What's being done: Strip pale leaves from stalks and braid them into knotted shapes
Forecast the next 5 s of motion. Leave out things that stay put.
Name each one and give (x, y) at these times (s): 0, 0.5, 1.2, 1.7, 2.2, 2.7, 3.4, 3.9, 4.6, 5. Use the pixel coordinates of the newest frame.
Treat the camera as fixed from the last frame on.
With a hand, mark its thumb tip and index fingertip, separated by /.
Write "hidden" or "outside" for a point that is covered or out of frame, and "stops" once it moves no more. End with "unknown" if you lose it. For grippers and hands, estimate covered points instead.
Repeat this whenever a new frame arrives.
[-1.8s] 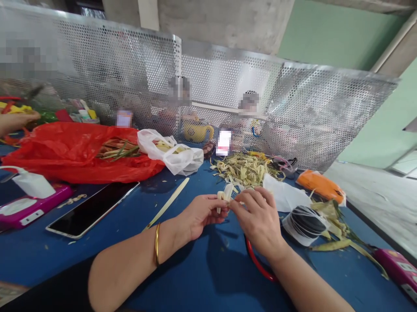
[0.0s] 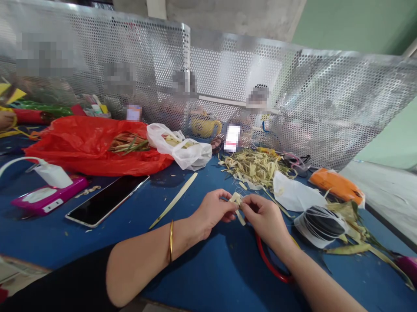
knotted pale leaf cross: (237, 201) (238, 202) (243, 217) (242, 222) (238, 207) (238, 210) (235, 195) (238, 202) stops
left hand: (239, 206)/(234, 201) (242, 208)/(234, 205) (245, 225)/(244, 226) (256, 227)/(250, 234) (250, 213)/(239, 221) (248, 214)/(242, 219) (247, 203)/(242, 206) (245, 197)/(241, 204) (251, 204)/(245, 212) (249, 204)/(244, 209)
right hand: (242, 204)/(241, 212) (242, 203)/(246, 199) (242, 200)/(246, 207) (241, 198)/(247, 208) (241, 197)/(246, 210) (249, 196)/(247, 197) (239, 208)/(236, 214) (232, 228)/(227, 235) (243, 196)/(247, 205) (243, 198)/(245, 207)

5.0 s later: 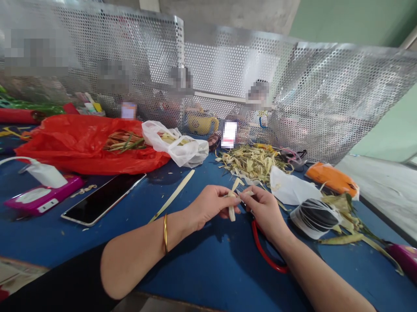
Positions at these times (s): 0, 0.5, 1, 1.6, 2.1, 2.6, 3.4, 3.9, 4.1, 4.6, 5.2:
knotted pale leaf cross: (232, 198) (236, 207) (237, 203) (230, 194) (231, 192) (228, 198) (233, 219) (230, 192) (233, 195) (232, 195) (230, 190)
left hand: (246, 199)/(241, 204) (249, 212)/(240, 218) (249, 204)/(243, 211) (245, 198)/(236, 202) (243, 194)/(237, 197) (244, 193)/(236, 200) (248, 217)/(241, 226) (234, 187)/(238, 197) (240, 197)/(238, 198) (242, 201)/(238, 205) (232, 182)/(240, 194)
right hand: (240, 193)/(242, 201) (238, 195)/(237, 197) (246, 187)/(245, 187) (234, 207)/(230, 210) (235, 212)/(228, 218) (238, 196)/(239, 204) (236, 196)/(243, 208) (240, 199)/(232, 196) (227, 213)/(221, 212) (228, 217)/(224, 222) (251, 185)/(246, 186)

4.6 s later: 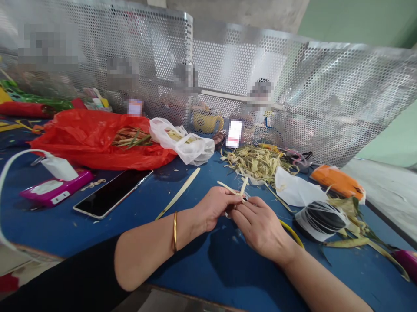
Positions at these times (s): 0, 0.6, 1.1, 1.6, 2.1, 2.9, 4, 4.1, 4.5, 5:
knotted pale leaf cross: (239, 194) (237, 190) (240, 205) (241, 192) (229, 183) (226, 184) (228, 174) stops
left hand: (249, 201)/(244, 204) (239, 182)/(246, 193) (251, 203)/(248, 211) (245, 190)/(247, 195) (234, 177)/(234, 183) (229, 185)/(223, 179) (247, 179)/(243, 186) (245, 179)/(241, 186) (243, 178)/(239, 185) (242, 174)/(240, 180)
right hand: (235, 216)/(231, 220) (259, 185)/(253, 186) (247, 190)/(248, 200) (239, 201)/(238, 207) (256, 190)/(249, 190) (272, 182)/(265, 184) (253, 195)/(242, 193) (253, 200)/(241, 192) (248, 199)/(239, 195) (249, 200)/(242, 202)

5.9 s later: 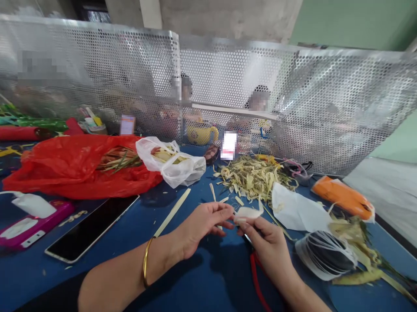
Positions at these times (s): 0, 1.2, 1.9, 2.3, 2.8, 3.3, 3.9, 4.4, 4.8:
translucent white leaf piece: (248, 213) (222, 228) hidden hidden hidden hidden hidden hidden hidden
wide pale yellow leaf strip: hidden hidden (290, 190) (242, 205) (228, 207) (235, 205) (236, 207) (241, 229) (235, 214)
left hand: (235, 209)/(236, 212) (228, 230)/(223, 236) (237, 176)/(244, 170) (254, 213)/(248, 220) (228, 197)/(228, 202) (224, 196)/(227, 193) (224, 193)/(223, 198) (242, 229)/(241, 237) (241, 218)/(241, 223)
right hand: (240, 221)/(235, 227) (247, 187)/(243, 184) (296, 197)/(297, 185) (251, 223)/(250, 206) (232, 226)/(234, 241) (244, 219)/(243, 228) (253, 215)/(261, 228) (247, 227)/(250, 237) (272, 223)/(269, 207)

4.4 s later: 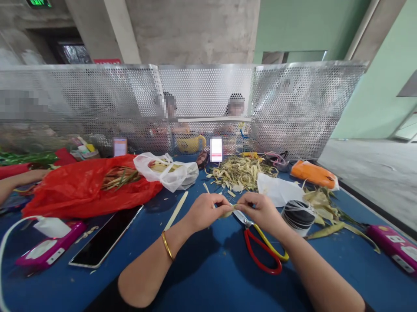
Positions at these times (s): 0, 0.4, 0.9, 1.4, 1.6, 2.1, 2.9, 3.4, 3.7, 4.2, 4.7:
wide pale yellow leaf strip: (231, 209) (224, 198) (217, 194) (215, 188) (219, 192) (222, 200) (227, 192) (235, 199) (234, 197) (232, 196) (225, 188)
red and yellow scissors: (253, 233) (253, 233) (253, 224) (255, 232) (253, 232) (255, 230) (251, 222) stops
left hand: (231, 208)/(232, 215) (229, 200)/(230, 205) (224, 191)/(223, 195) (220, 189)/(219, 188) (223, 193)/(223, 192) (229, 202)/(226, 203) (224, 197)/(228, 195) (230, 208)/(227, 210) (225, 198)/(229, 205) (226, 202)/(224, 206) (227, 196)/(227, 207)
right hand: (235, 206)/(239, 213) (251, 197)/(248, 187) (263, 239)/(252, 220) (265, 245)/(247, 230) (258, 242)/(245, 231) (244, 230)/(247, 233) (231, 196)/(230, 203) (241, 186)/(241, 190) (247, 185)/(245, 188) (244, 185)/(243, 189) (227, 213)/(222, 212)

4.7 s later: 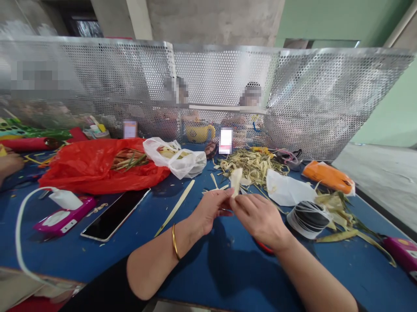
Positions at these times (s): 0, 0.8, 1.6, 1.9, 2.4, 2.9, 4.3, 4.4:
wide pale yellow leaf strip: (236, 181) (228, 188) (236, 194) (230, 192) (230, 192) (227, 188) (228, 199) (237, 198)
left hand: (237, 189)/(236, 200) (239, 195)/(231, 198) (237, 194)/(233, 197) (238, 195)/(235, 197) (237, 196)/(232, 197) (234, 196)/(231, 197) (239, 198)/(237, 202) (242, 199)/(236, 202)
right hand: (236, 207)/(230, 204) (235, 198)/(233, 205) (237, 199)/(238, 204) (237, 199)/(242, 199) (234, 199)/(240, 200) (233, 201)/(231, 201) (235, 199)/(240, 195) (235, 199)/(240, 195)

